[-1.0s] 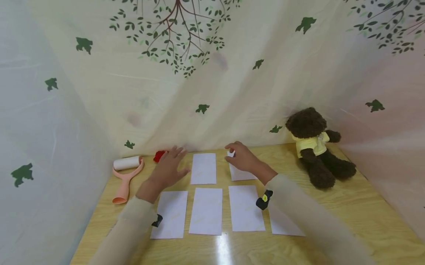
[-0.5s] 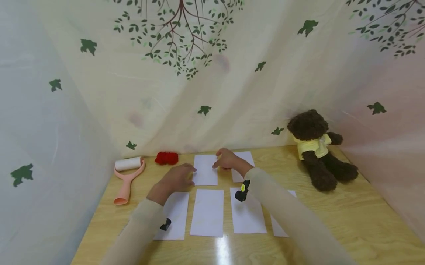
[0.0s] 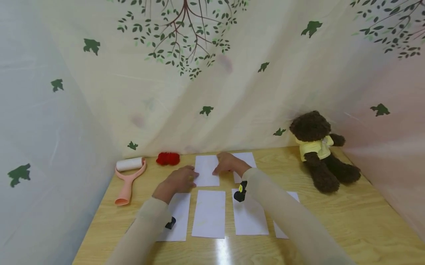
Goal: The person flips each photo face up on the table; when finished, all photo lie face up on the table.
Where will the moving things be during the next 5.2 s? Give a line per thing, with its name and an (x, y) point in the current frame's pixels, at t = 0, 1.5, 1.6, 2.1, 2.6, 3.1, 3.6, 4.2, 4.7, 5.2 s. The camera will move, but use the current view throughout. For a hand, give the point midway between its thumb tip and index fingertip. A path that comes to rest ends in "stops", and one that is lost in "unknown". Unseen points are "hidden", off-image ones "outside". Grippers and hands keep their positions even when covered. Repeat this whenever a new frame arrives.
left hand: (198, 181) (205, 166) (203, 164) (195, 170) (193, 174) (213, 175) (238, 177) (236, 183) (237, 178) (250, 161)
right hand: (216, 164) (212, 144) (212, 146) (209, 170) (214, 164) (248, 156) (251, 158) (250, 156) (251, 150) (249, 144)

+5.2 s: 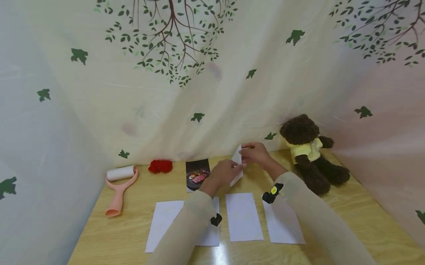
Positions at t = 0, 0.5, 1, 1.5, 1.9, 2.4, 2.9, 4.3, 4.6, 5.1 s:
left hand: (242, 166) (232, 165) (218, 171) (185, 172) (175, 187) (165, 211) (160, 229) (164, 228) (165, 226) (176, 212)
right hand: (241, 149) (236, 153) (235, 170) (233, 170) (211, 196) (210, 202) (184, 210) (182, 206) (180, 200) (176, 190)

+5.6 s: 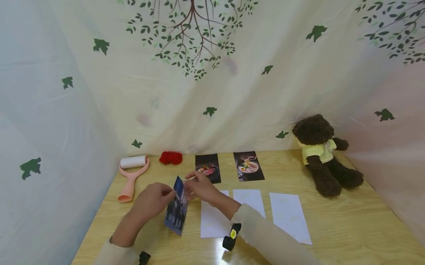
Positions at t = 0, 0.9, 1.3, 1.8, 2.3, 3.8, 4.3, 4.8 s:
photo of people in suits: (177, 206) (176, 213) (180, 215) stops
photo of silhouettes at pink sunset: (214, 216) (214, 216) (214, 216) (214, 216) (217, 212) (211, 209) (213, 212) (213, 208)
left hand: (175, 197) (162, 206) (192, 202) (203, 214) (203, 217) (198, 204) (198, 208) (223, 210)
right hand: (185, 180) (198, 186) (223, 192) (229, 199) (228, 195) (216, 187) (215, 189) (247, 184)

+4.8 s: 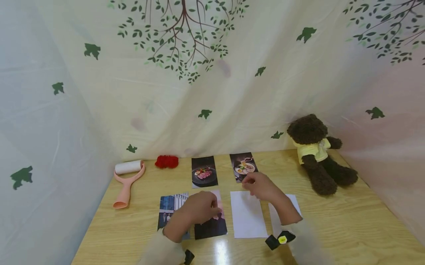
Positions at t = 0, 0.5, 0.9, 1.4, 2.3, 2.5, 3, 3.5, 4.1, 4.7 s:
family portrait photo: (248, 214) (251, 215) (250, 215) (251, 215) (256, 212) (249, 210) (251, 212) (252, 210) (247, 204) (247, 204)
photo with white back: (282, 215) (282, 215) (282, 215) (282, 215) (282, 215) (282, 215) (282, 215) (282, 215) (282, 215) (292, 211)
left hand: (220, 212) (238, 222) (236, 226) (237, 227) (251, 208) (246, 205) (234, 210) (235, 208) (248, 215) (272, 223)
right hand: (244, 185) (257, 194) (255, 197) (255, 193) (248, 178) (243, 177) (241, 189) (256, 183) (293, 199) (292, 195)

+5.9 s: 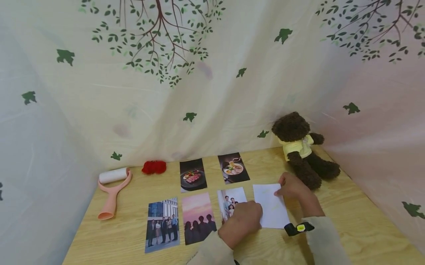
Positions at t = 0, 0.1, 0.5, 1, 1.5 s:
right hand: (279, 188) (279, 186) (277, 174) (268, 172) (262, 176)

